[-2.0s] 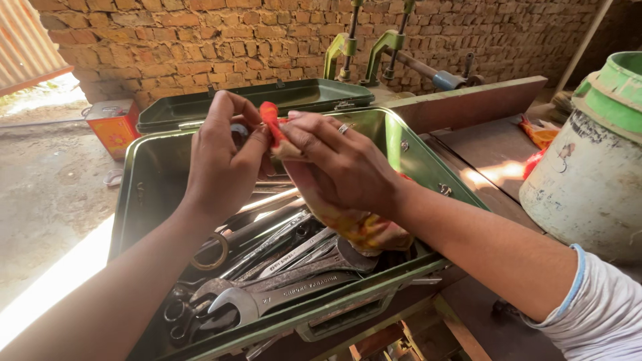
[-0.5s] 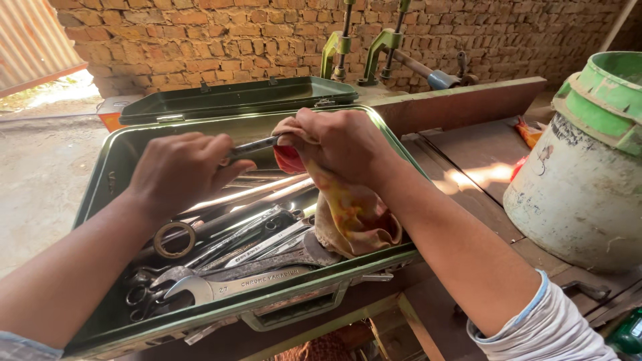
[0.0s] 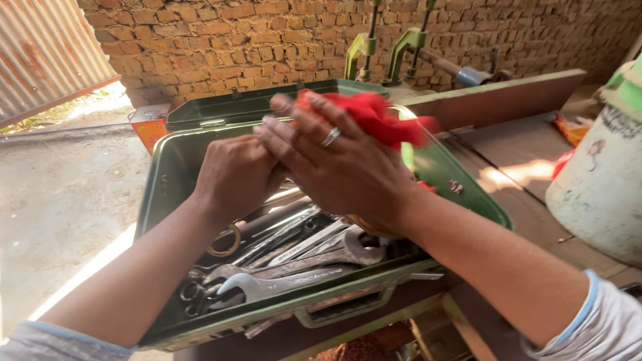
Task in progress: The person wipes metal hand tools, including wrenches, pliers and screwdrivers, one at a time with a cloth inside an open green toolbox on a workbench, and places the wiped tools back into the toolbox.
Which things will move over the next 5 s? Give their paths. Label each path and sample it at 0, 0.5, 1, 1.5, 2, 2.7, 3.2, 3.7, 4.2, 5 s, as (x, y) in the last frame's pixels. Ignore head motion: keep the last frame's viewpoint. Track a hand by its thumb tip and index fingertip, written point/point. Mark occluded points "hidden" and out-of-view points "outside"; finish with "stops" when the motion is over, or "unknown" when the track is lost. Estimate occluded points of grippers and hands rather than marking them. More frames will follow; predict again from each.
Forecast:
red and yellow patterned cloth: (369, 120) (365, 197) (383, 107) (387, 116) (394, 124) (378, 195) (372, 197) (370, 159) (331, 196) (319, 203)
left hand: (297, 160)/(278, 160) (300, 162)/(270, 166) (325, 154)/(319, 150) (308, 134)/(293, 109) (309, 142)/(311, 97) (324, 157)/(321, 73) (286, 127)/(294, 66) (318, 135)/(315, 105) (352, 190)/(351, 181) (345, 172)/(320, 156)
right hand: (297, 164)/(289, 132) (351, 123)/(347, 101) (311, 144)/(299, 102) (314, 140)/(312, 95) (308, 137)/(314, 131) (319, 154)/(334, 134) (312, 141)/(319, 131) (368, 84)/(368, 56) (354, 81)/(347, 84) (377, 113)/(377, 99)

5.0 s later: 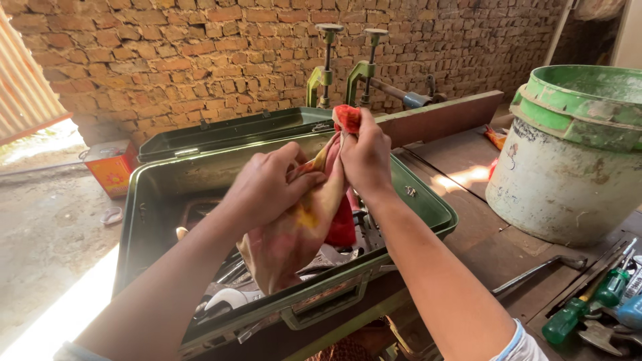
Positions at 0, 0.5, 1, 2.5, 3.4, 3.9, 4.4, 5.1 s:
red and yellow patterned cloth: (303, 211) (307, 208) (323, 200) (365, 230) (368, 234) (372, 233) (368, 232) (383, 218)
bunch of claw hammer and long metal tools: hidden hidden hidden (239, 222) (260, 220) (243, 224) (229, 200) (263, 140)
left hand: (325, 179)/(302, 168) (316, 161)/(301, 162) (284, 159)/(285, 153) (297, 235)/(292, 198) (300, 229)/(291, 205) (293, 207)/(288, 200) (284, 196)/(285, 186) (283, 140)/(264, 130)
right hand: (347, 130)/(346, 118) (356, 118)/(356, 113) (385, 124)/(385, 111) (378, 214)/(384, 209) (370, 213)/(382, 210) (383, 190)/(394, 192) (382, 189)/(398, 193) (389, 177)/(402, 152)

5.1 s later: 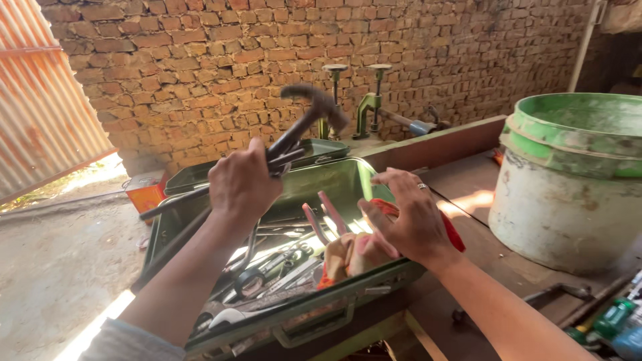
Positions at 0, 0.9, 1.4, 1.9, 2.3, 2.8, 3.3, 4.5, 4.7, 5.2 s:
red and yellow patterned cloth: (363, 251) (363, 251) (363, 251) (363, 251) (363, 251) (375, 236) (334, 240) (255, 221) (248, 218) (260, 223)
bunch of claw hammer and long metal tools: (251, 175) (527, 211) (470, 217) (457, 230) (461, 253) (438, 268) stops
large pliers with dark red handles: (327, 221) (327, 221) (327, 221) (327, 221) (327, 221) (327, 221) (327, 221) (306, 214) (305, 184) (452, 183)
left hand: (276, 171)/(259, 164) (517, 150)/(510, 173) (445, 186)/(422, 194) (416, 186)/(400, 197) (458, 159)/(451, 170) (375, 200)/(365, 189) (286, 238)/(275, 188) (256, 241)/(259, 194) (256, 233)/(247, 176) (262, 238)/(265, 180)
right hand: (363, 204)/(377, 181) (541, 220)/(522, 214) (488, 219)/(482, 227) (462, 239)/(457, 227) (440, 242)/(446, 224) (408, 201)/(408, 200) (342, 214)/(335, 204) (303, 243)/(314, 217) (290, 200)/(305, 175) (424, 174)/(450, 149)

